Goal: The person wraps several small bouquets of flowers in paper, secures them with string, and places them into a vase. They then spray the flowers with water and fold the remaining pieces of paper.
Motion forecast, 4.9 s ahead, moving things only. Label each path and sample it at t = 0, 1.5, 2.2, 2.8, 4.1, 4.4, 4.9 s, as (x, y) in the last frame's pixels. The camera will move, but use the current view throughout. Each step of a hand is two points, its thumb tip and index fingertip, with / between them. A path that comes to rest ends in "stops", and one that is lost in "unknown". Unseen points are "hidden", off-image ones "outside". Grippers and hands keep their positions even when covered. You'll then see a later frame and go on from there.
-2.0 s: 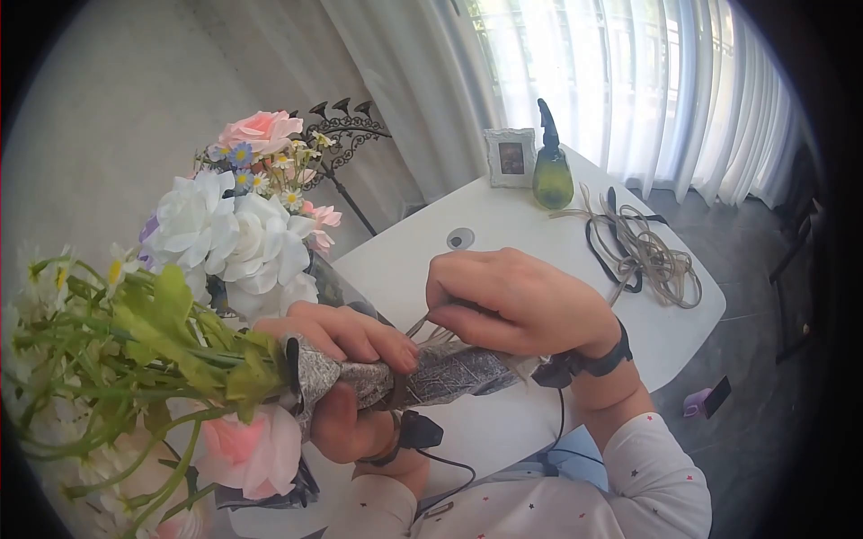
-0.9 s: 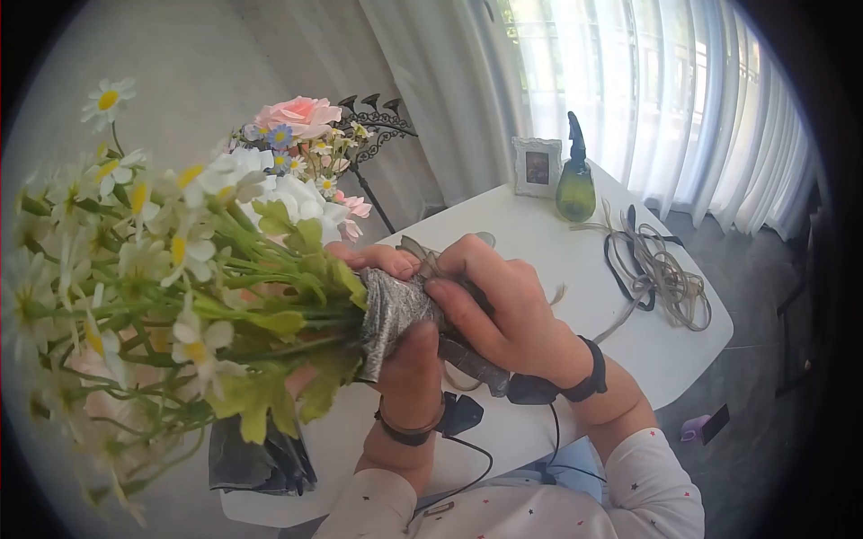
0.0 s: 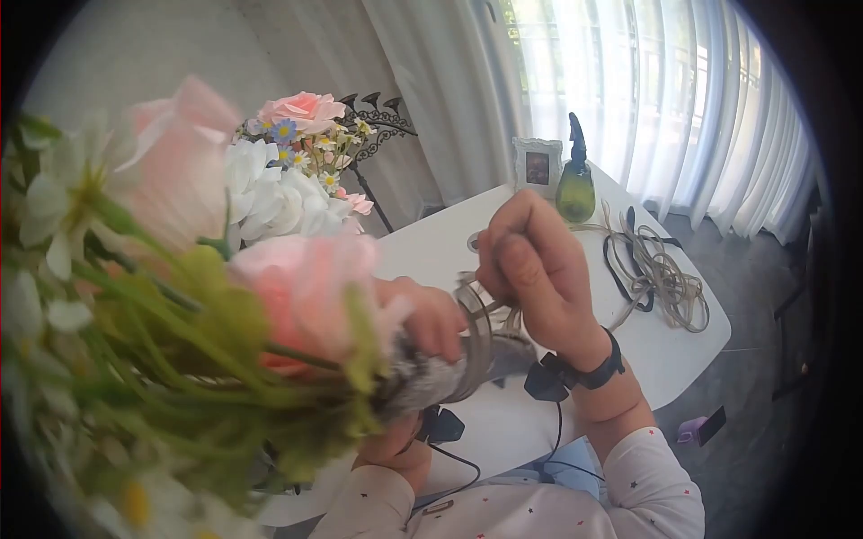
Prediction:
pink rose stem: (249, 249) (181, 286) (237, 230) (301, 251) (158, 334) (127, 364) (94, 441)
silver-black wrapping paper sheet: (438, 371) (372, 310) (349, 320) (398, 355) (289, 423) (297, 463) (276, 415)
long beige string: (475, 330) (381, 307) (382, 306) (443, 342) (280, 433) (306, 454) (563, 269)
left hand: (390, 444)/(396, 288) (221, 370)/(258, 280) (251, 317)/(285, 231) (281, 382)/(381, 291) (180, 424)/(223, 339) (168, 472)/(183, 381) (138, 489)/(148, 442)
right hand: (512, 235)/(506, 254) (542, 200)/(541, 190) (442, 346)/(430, 330) (486, 350)/(451, 258) (402, 369)/(398, 333) (417, 387)/(419, 376) (668, 221)/(657, 214)

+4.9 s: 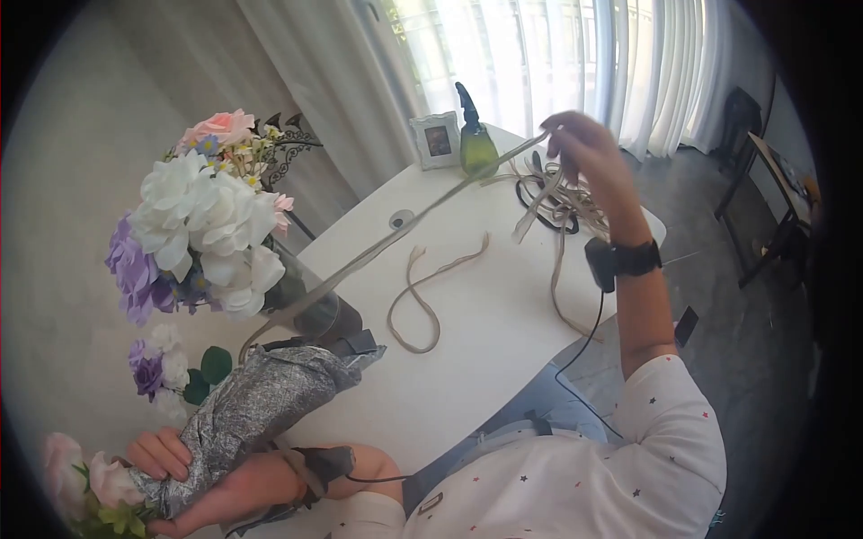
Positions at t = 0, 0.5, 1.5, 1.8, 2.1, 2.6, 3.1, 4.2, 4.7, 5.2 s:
pink rose stem: (92, 478) (98, 459) (117, 411) (199, 138) (307, 143) (393, 102) (335, 139) (409, 97) (396, 107) (307, 196)
silver-black wrapping paper sheet: (256, 402) (262, 395) (293, 389) (411, 348) (415, 281) (438, 271) (437, 287) (412, 253) (390, 303) (331, 421)
long beige string: (465, 186) (622, 166) (558, 259) stops
short beige string: (415, 290) (415, 290) (489, 203) hidden hidden hidden hidden hidden hidden hidden
left hand: (148, 522)/(143, 466) (146, 502)/(163, 460) (191, 494)/(172, 388) (377, 284)/(363, 249) (413, 248)/(355, 211) (407, 242)/(401, 238) (400, 249)/(393, 239) (338, 290)/(325, 275) (328, 316)/(312, 312) (251, 454)/(248, 450)
right hand: (557, 137)/(547, 135) (633, 40)/(618, 25) (525, 202)/(523, 199) (490, 254)/(467, 219) (418, 304)/(401, 254) (419, 235)/(411, 202) (428, 239)/(419, 217) (454, 205)/(441, 191) (446, 220)/(435, 205) (425, 265)/(411, 249)

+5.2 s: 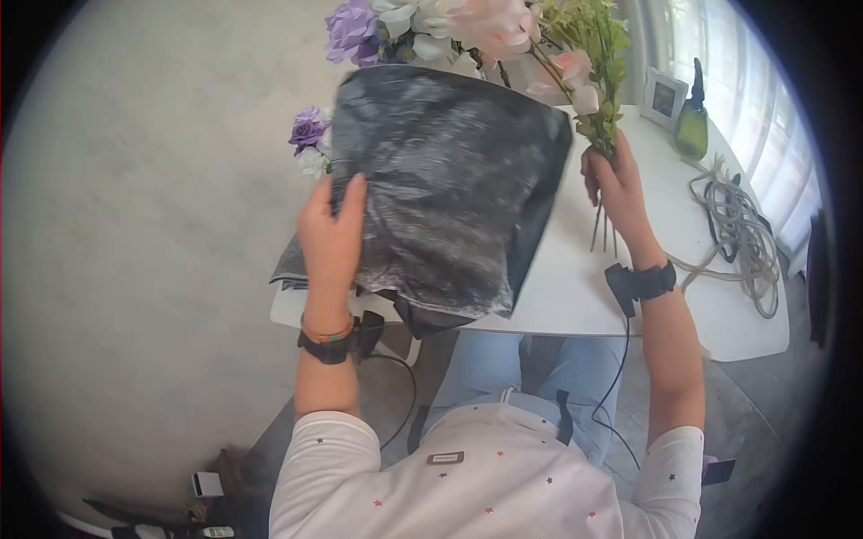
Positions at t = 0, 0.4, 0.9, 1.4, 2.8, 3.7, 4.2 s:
pink rose stem: (526, 40) (641, 63) (611, 42) (610, 38) (313, 48) outside (492, 223)
white daisy sprig: hidden hidden hidden hidden (668, 87) hidden outside
white daisy sprig: hidden hidden hidden hidden hidden outside (350, 1)
silver-black wrapping paper sheet: (442, 195) (300, 223) (325, 238) (321, 244) stops
left hand: (359, 178)/(358, 182) (247, 209)/(248, 215) (341, 243)/(324, 227) (439, 178)/(433, 162) (482, 86)/(500, 104) (434, 80)/(427, 69) (390, 88)/(390, 80)
right hand: (596, 152)/(592, 132) (638, 137)/(639, 141) (632, 135)/(631, 139) (636, 146)/(628, 139) (628, 136)/(616, 144) outside outside

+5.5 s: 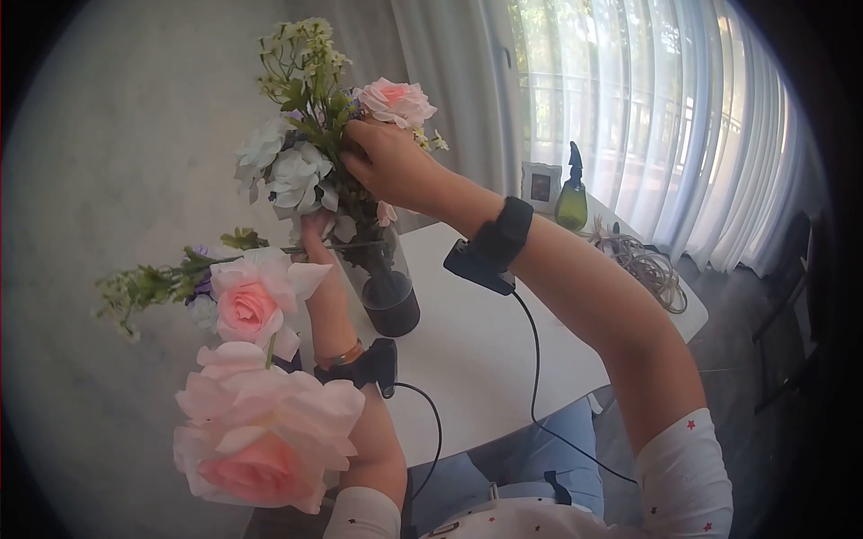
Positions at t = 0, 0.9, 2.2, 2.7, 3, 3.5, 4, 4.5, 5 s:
pink rose stem: (259, 384) (237, 388) (101, 238) (465, 61) (543, 83) (140, 184) (243, 124) (255, 141) (334, 122)
white daisy sprig: (305, 74) (329, 91) (343, 139) (343, 139) (343, 139) (343, 139) (343, 139) (343, 139) hidden
white daisy sprig: (159, 283) (156, 285) (130, 205) outside (559, 23) (533, 70) (479, 86) (368, 97) (365, 17)
left hand: (302, 218)/(319, 209) (306, 219)/(330, 210) (288, 242)/(317, 257) (424, 235)/(430, 258) (470, 245)/(476, 273) (286, 228)/(307, 226) (349, 222)/(303, 214) (344, 221)/(323, 207) (359, 232)/(329, 205)
right hand: (334, 162)/(356, 144) (343, 160)/(364, 160) (401, 250)/(392, 244) (463, 230)/(447, 222) (505, 195)/(490, 196) (524, 170)/(500, 174) (491, 192)/(465, 198) (420, 232)/(400, 235) (391, 141)/(370, 143)

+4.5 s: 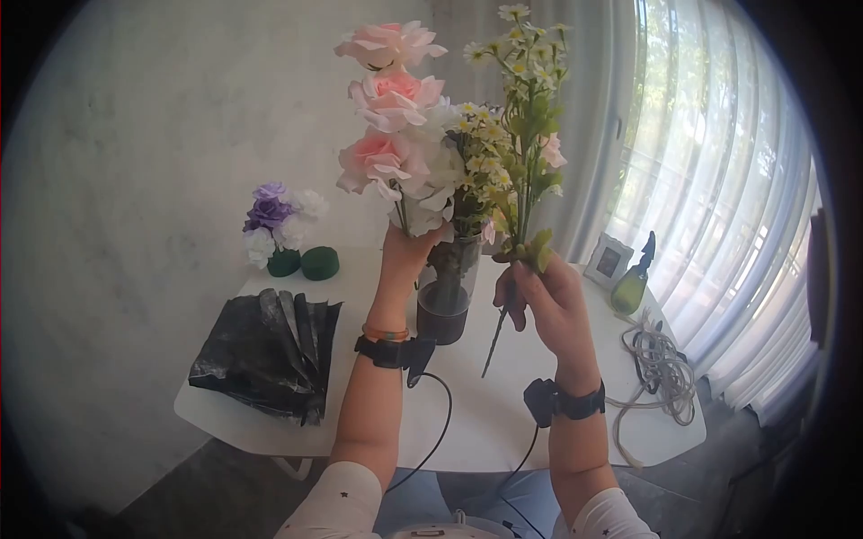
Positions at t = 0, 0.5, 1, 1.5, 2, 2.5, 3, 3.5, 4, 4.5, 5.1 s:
pink rose stem: (391, 115) (470, 131) (497, 129) (461, 113) (457, 115) (450, 115) (449, 114) (448, 118) (448, 115) (475, 119) (544, 188)
white daisy sprig: (526, 128) (567, 67) (627, 50) (538, 49) (520, 72) (503, 151) (499, 160) (493, 168) (499, 172) (552, 181) (552, 181)
left hand: (444, 222)/(427, 201) (456, 238)/(434, 202) (454, 237)/(412, 216) (440, 226)/(422, 219) (434, 222)/(421, 225) (435, 223)/(420, 227) (434, 223)/(419, 228) (432, 222)/(420, 224) (436, 223)/(423, 221) (446, 232)/(431, 209) (474, 259)/(467, 227)
right hand: (524, 262)/(503, 257) (543, 178)/(521, 169) (544, 137)/(537, 123) (486, 173)/(497, 170) (477, 190)/(494, 198) (461, 222)/(472, 215) (462, 229)/(474, 224) (464, 239)/(470, 231) (480, 249)/(488, 247) (508, 282)/(507, 277) (557, 268)/(552, 239)

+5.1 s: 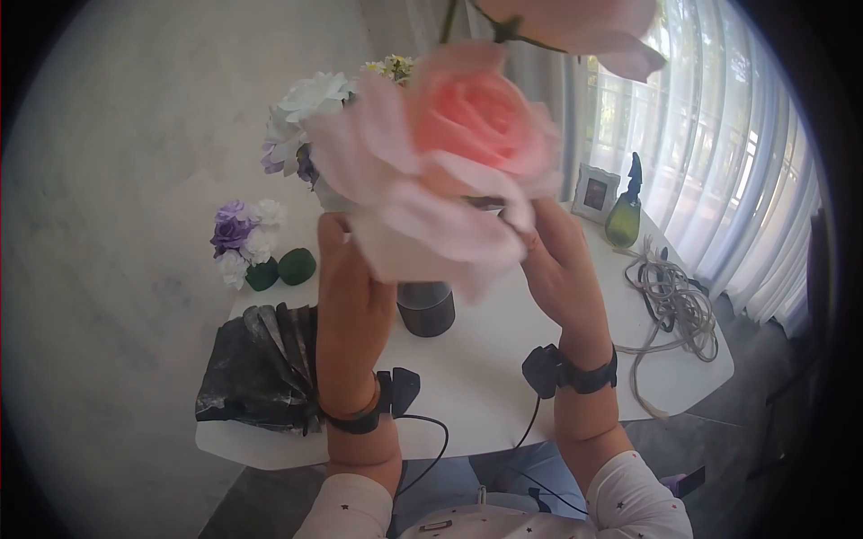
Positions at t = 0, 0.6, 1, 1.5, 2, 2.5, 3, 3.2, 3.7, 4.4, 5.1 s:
pink rose stem: (458, 135) (646, 139) (618, 136) (607, 135) (586, 135) (563, 137) (552, 145) (568, 139) (574, 130) (599, 140) (725, 223)
white, purple and pink flower bunch: (351, 121) (351, 121) (385, 134) (386, 134) (383, 135) (380, 136) (381, 134) (381, 140) (380, 140) (390, 151) (400, 144)
left hand: (396, 242)/(379, 208) (347, 225)/(337, 218) (372, 205)/(337, 181) (377, 202)/(341, 184) (386, 209)/(340, 183) (393, 216)/(350, 187) (394, 206)/(348, 188) (334, 198)/(303, 189) (346, 200)/(331, 183) (418, 251)/(344, 203) (426, 215)/(353, 169)
right hand: (498, 229)/(486, 194) (569, 192)/(551, 162) (540, 216)/(546, 146) (528, 223)/(515, 198) (519, 229)/(506, 231) (500, 243)/(491, 220) (494, 275)/(491, 233) (504, 248)/(499, 225) (510, 238)/(496, 235) (520, 222)/(508, 179) (678, 235)/(659, 198)

